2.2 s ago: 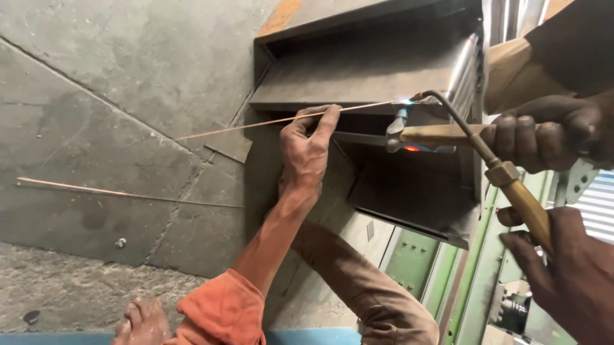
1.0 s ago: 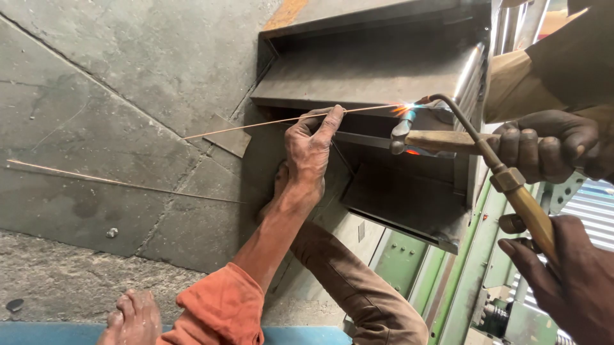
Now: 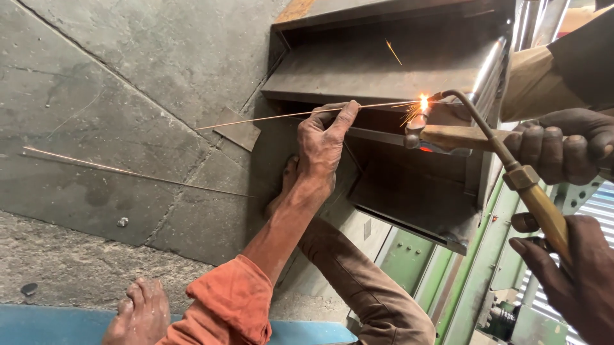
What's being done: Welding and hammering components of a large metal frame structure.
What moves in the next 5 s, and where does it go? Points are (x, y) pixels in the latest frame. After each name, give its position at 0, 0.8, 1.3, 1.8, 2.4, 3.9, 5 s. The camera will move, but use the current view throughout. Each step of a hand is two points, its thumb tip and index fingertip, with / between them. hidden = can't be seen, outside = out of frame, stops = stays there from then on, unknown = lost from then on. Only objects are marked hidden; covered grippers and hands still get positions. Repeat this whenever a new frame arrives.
brass gas welding torch: (521, 178) (529, 181) (541, 179) (545, 182) (552, 180) (552, 171) (557, 168)
thin copper filler rod: (309, 113) (310, 110) (315, 108) (315, 108) (318, 108) (315, 111) (320, 107)
right hand: (518, 247)/(545, 231) (525, 247)/(549, 225) (542, 248)/(537, 247) (541, 247)/(537, 249) (554, 251)/(545, 251) (546, 246)/(547, 246) (566, 241)/(550, 240)

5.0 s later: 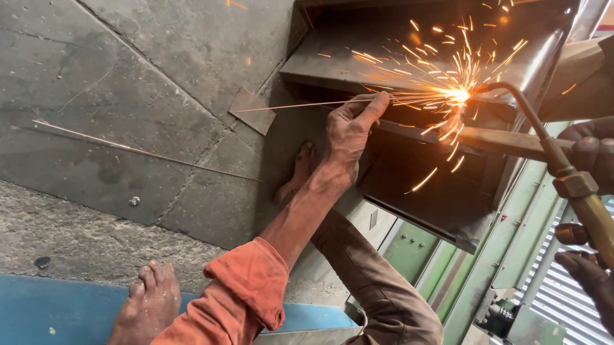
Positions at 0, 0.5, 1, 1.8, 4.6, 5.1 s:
brass gas welding torch: (575, 186) (574, 186) (573, 186) (573, 189) (564, 175) (557, 174)

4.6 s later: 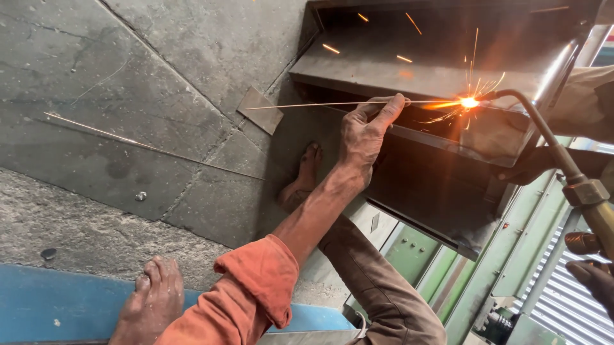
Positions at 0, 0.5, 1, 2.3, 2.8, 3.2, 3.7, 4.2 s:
thin copper filler rod: (355, 103) (355, 103) (355, 103) (362, 103) (358, 97) (352, 95) (346, 97) (309, 88)
left hand: (400, 100)/(403, 102) (400, 99)/(403, 99) (400, 99)/(404, 99) (410, 102)/(414, 103) (404, 97)/(410, 101) (402, 93)/(407, 95) (392, 93)/(399, 97) (370, 95)/(383, 92)

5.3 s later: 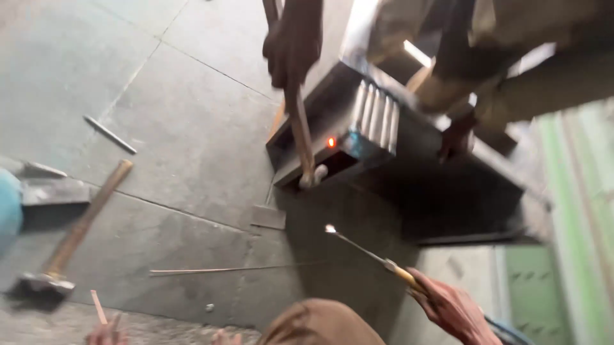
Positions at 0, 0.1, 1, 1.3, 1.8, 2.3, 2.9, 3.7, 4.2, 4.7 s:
brass gas welding torch: (390, 266) (349, 260) (351, 251) (401, 250) (427, 212) (438, 181) (428, 172) (427, 173) stops
thin copper filler rod: (100, 310) (76, 299) (134, 281) (170, 243) (318, 107) (346, 6) (327, 44) (330, 42) (331, 44) (335, 48)
left hand: (80, 309)/(79, 301) (72, 309)/(72, 300) (197, 254)/(216, 257) (265, 205)/(264, 192) (361, 125)/(350, 115) (394, 74)/(387, 72) (370, 79)/(356, 77) (374, 77)/(361, 74) stops
right hand: (414, 294)/(408, 268) (381, 285)/(376, 260) (359, 277)/(358, 264) (408, 280)/(413, 263) (428, 249)/(440, 243) (435, 226)/(442, 220) (425, 211)/(428, 204) (423, 213)/(427, 206) (420, 215)/(424, 208) (420, 218)/(422, 208)

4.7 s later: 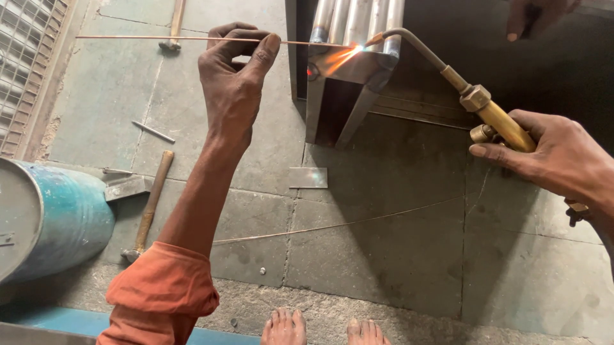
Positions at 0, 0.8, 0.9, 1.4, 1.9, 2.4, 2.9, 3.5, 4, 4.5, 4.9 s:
right hand: (478, 158)/(491, 142) (478, 157)/(488, 140) (477, 156)/(489, 141) (475, 157)/(484, 137) (473, 156)/(483, 140) (474, 158)/(483, 143) (474, 157)/(485, 141) (475, 158)/(483, 142) (474, 157)/(483, 139) (471, 159)/(481, 142) (467, 159)/(479, 142)

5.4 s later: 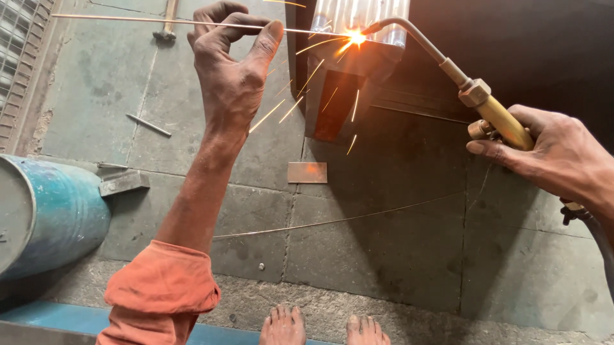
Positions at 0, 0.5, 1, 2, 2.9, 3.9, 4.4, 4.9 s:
brass gas welding torch: (474, 92) (473, 92) (481, 90) (483, 91) (483, 87) (404, 260) (368, 296) (370, 287)
thin copper filler rod: (200, 23) (194, 20) (156, 25) (158, 25) (145, 22) hidden hidden hidden
left hand: (283, 29)/(276, 31) (294, 29)/(286, 29) (257, 9)/(253, 6) (249, 12)/(243, 8) (234, 7)/(235, 6) unknown
right hand: (469, 151)/(482, 136) (471, 154)/(482, 137) (480, 150)/(492, 131) (482, 150)/(496, 133) (481, 148)/(497, 130) (418, 280)/(426, 276) (383, 306)/(385, 298) (412, 293)/(418, 278)

